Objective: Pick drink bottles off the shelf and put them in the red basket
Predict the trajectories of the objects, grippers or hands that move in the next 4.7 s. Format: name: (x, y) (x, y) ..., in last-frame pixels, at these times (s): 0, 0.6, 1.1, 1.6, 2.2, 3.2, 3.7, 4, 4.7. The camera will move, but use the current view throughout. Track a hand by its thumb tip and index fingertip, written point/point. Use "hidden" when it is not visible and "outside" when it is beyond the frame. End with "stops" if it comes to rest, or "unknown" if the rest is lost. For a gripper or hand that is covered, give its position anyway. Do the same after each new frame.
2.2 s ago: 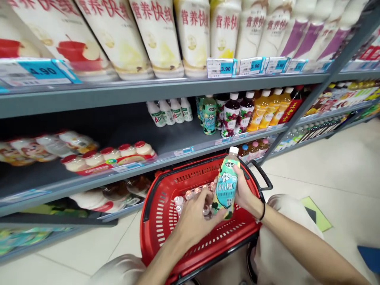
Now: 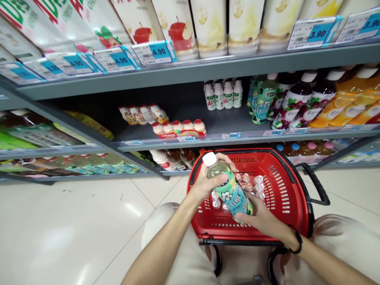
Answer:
green and teal label tea bottle with white cap: (230, 190) (229, 193) (229, 193) (229, 193) (239, 186) (231, 174) (232, 173) (233, 175) (237, 173)
left hand: (228, 178)/(227, 164) (215, 162)/(234, 175) (218, 165)/(235, 177) (217, 164)/(235, 177) (224, 163)/(231, 154) (214, 151)/(218, 150) (219, 153)/(220, 151) (222, 156)/(220, 151) (225, 156)/(226, 153)
right hand: (234, 215)/(231, 196) (229, 215)/(232, 193) (229, 217)/(232, 192) (230, 217)/(232, 192) (252, 192)/(237, 211) (251, 201)/(256, 181) (256, 183)/(250, 193) (256, 179)/(244, 199) (258, 182)/(248, 197)

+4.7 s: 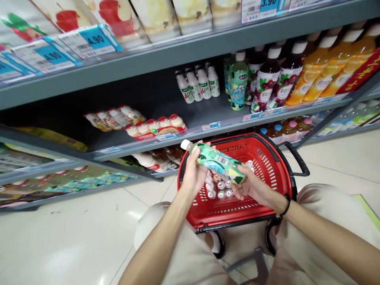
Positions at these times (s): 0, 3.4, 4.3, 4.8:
green and teal label tea bottle with white cap: (216, 162) (215, 157) (225, 170) (225, 170)
left hand: (201, 147)/(204, 144) (234, 160)/(219, 151) (235, 179)/(220, 153) (235, 178)/(221, 159)
right hand: (237, 167)/(231, 183) (234, 159)/(226, 169) (217, 200)/(212, 186) (218, 201)/(213, 188)

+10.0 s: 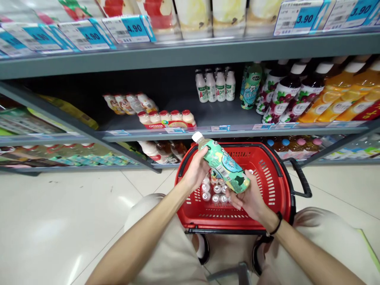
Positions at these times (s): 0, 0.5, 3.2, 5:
green and teal label tea bottle with white cap: (223, 165) (228, 163) (228, 181) (226, 183)
left hand: (207, 146)/(215, 146) (212, 149)/(219, 149) (230, 189)/(231, 182) (221, 197)/(220, 195)
right hand: (244, 169)/(226, 186) (248, 170)/(230, 194) (215, 227)/(225, 218) (240, 199)/(241, 196)

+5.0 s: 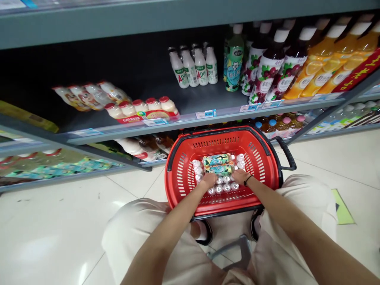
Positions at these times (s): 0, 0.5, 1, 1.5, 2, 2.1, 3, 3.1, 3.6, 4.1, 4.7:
green and teal label tea bottle with white cap: (234, 61) (234, 61) (234, 61) (234, 61) (234, 61) (234, 61) (214, 99) (210, 106) (203, 143) (226, 152) (221, 144)
left hand: (216, 184)/(215, 182) (215, 185)/(213, 181) (216, 194)/(213, 191) (222, 188)/(218, 187) (243, 92)/(242, 92) (242, 86)/(240, 83) unknown
right hand: (234, 182)/(235, 180) (235, 181)/(234, 178) (235, 178)/(235, 174) (242, 156)/(246, 155) (243, 153)/(239, 153) (243, 152)/(238, 153) (242, 152)/(240, 154) (244, 142)/(241, 145) (227, 133)/(216, 138) (233, 136)/(217, 144) (231, 132)/(219, 132)

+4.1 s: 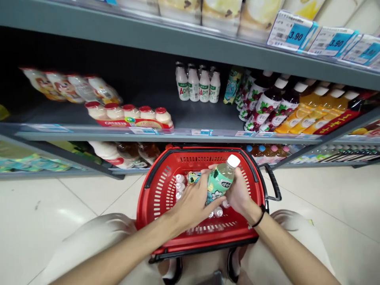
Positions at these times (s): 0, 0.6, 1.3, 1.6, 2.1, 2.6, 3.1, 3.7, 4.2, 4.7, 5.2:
green and teal label tea bottle with white cap: (219, 181) (215, 173) (207, 187) (204, 199) (205, 204) (207, 203) (203, 212) (209, 196) (222, 177) (230, 190) (236, 186)
left hand: (222, 197)/(213, 170) (211, 180)/(208, 161) (218, 194)/(208, 165) (214, 198)/(214, 173) (218, 205)/(220, 184) (221, 204)/(220, 187) (204, 198)/(227, 200) (220, 199)/(222, 187) (227, 205)/(222, 185) (232, 216)/(223, 184) (232, 209)/(223, 186)
right hand: (228, 166)/(211, 170) (228, 162)/(214, 158) (227, 175)/(217, 156) (212, 193)/(212, 162) (218, 188)/(208, 167) (219, 189)/(207, 171) (214, 204)/(206, 170) (217, 186)/(216, 159) (232, 170)/(227, 150) (248, 158)/(230, 150) (259, 150)/(245, 148)

